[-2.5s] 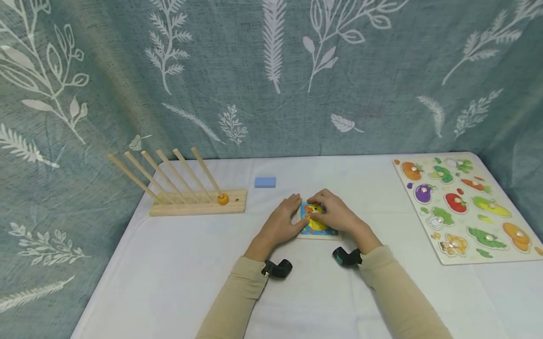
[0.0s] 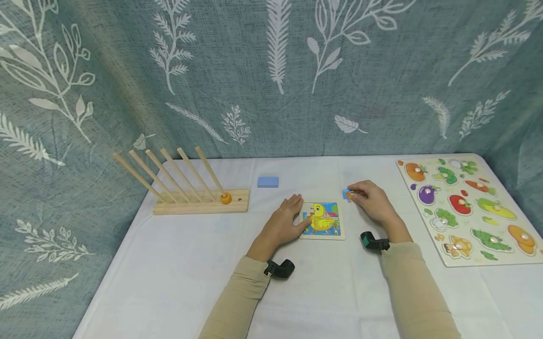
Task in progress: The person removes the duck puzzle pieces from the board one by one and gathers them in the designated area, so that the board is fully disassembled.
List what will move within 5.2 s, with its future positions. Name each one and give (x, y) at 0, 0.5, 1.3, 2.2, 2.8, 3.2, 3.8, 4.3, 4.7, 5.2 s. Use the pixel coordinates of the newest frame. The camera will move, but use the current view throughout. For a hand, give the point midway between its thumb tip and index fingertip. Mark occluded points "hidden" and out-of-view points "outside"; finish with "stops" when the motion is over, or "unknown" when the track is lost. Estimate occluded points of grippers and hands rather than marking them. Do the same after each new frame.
puzzle piece with yellow duck head: (320, 208) (320, 208) (320, 208) (320, 208) (317, 211) (317, 211) (323, 207) (347, 195) (363, 192) (369, 194)
right hand: (337, 191) (338, 190) (325, 190) (302, 207) (301, 210) (301, 210) (309, 204) (332, 193) (349, 191) (354, 193)

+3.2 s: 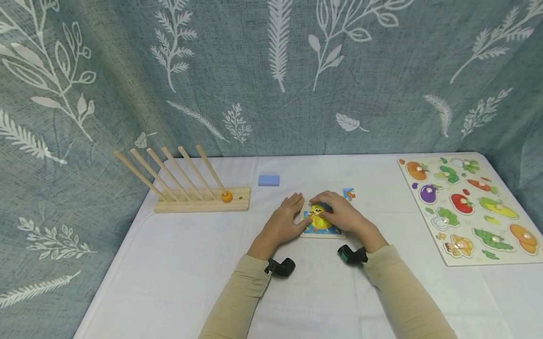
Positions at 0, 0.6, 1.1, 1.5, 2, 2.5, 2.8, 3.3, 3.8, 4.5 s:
puzzle piece with yellow duck head: (319, 208) (324, 204) (349, 192) (364, 189) (370, 191) stops
right hand: (303, 207) (310, 202) (334, 190) (351, 188) (356, 190) (356, 190) (356, 190) (358, 186) (348, 184) (320, 196)

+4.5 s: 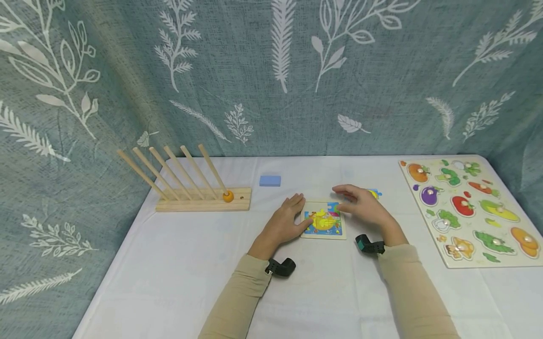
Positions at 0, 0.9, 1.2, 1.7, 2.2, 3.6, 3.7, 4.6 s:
blue and green corner puzzle piece: (333, 207) (334, 208) (334, 208) (333, 206) (333, 206) (378, 191) (382, 192) (391, 195)
right hand: (321, 197) (316, 211) (317, 211) (319, 205) (318, 205) (361, 189) (365, 190) (375, 192)

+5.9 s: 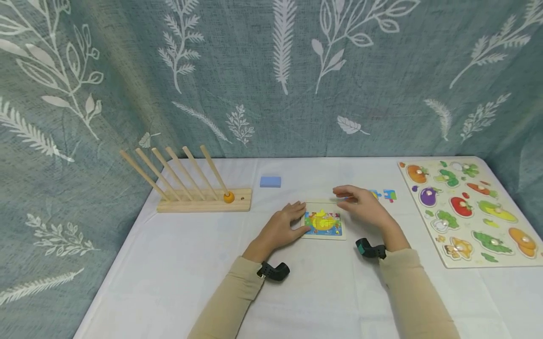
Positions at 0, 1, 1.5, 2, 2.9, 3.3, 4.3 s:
blue and yellow duck chest puzzle piece: (311, 218) (311, 218) (311, 218) (312, 217) (341, 209) (354, 211) (354, 211)
right hand: (322, 195) (297, 217) (297, 217) (297, 215) (326, 207) (338, 208) (339, 207)

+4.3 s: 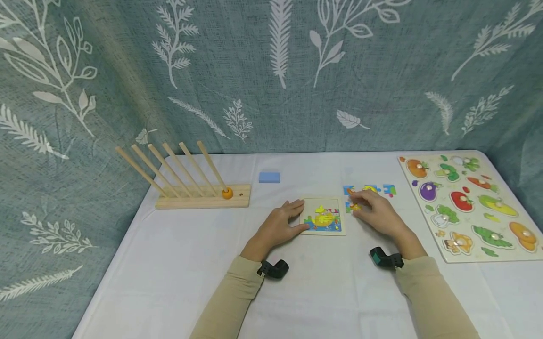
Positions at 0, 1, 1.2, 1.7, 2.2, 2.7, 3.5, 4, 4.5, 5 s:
yellow duck body puzzle piece: (322, 215) (322, 215) (321, 215) (321, 213) (320, 213) (337, 207) (372, 207) stops
right hand: (338, 202) (309, 209) (308, 210) (308, 212) (309, 209) (325, 203) (360, 203) (361, 204) (361, 203) (352, 202)

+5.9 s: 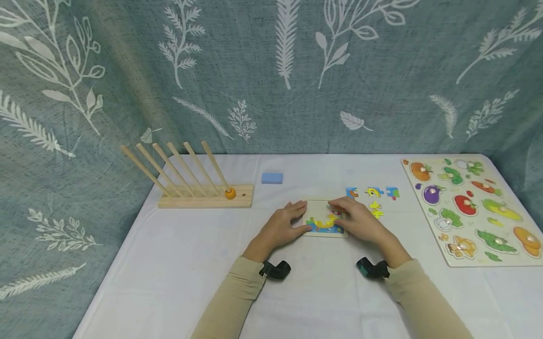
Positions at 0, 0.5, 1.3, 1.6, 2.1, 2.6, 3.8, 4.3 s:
pink and yellow duck tail puzzle piece: (336, 216) (335, 217) (342, 213) (358, 209) (387, 206) (395, 210) stops
right hand: (318, 210) (320, 215) (328, 208) (344, 205) (371, 202) (379, 207) (336, 211) (303, 217)

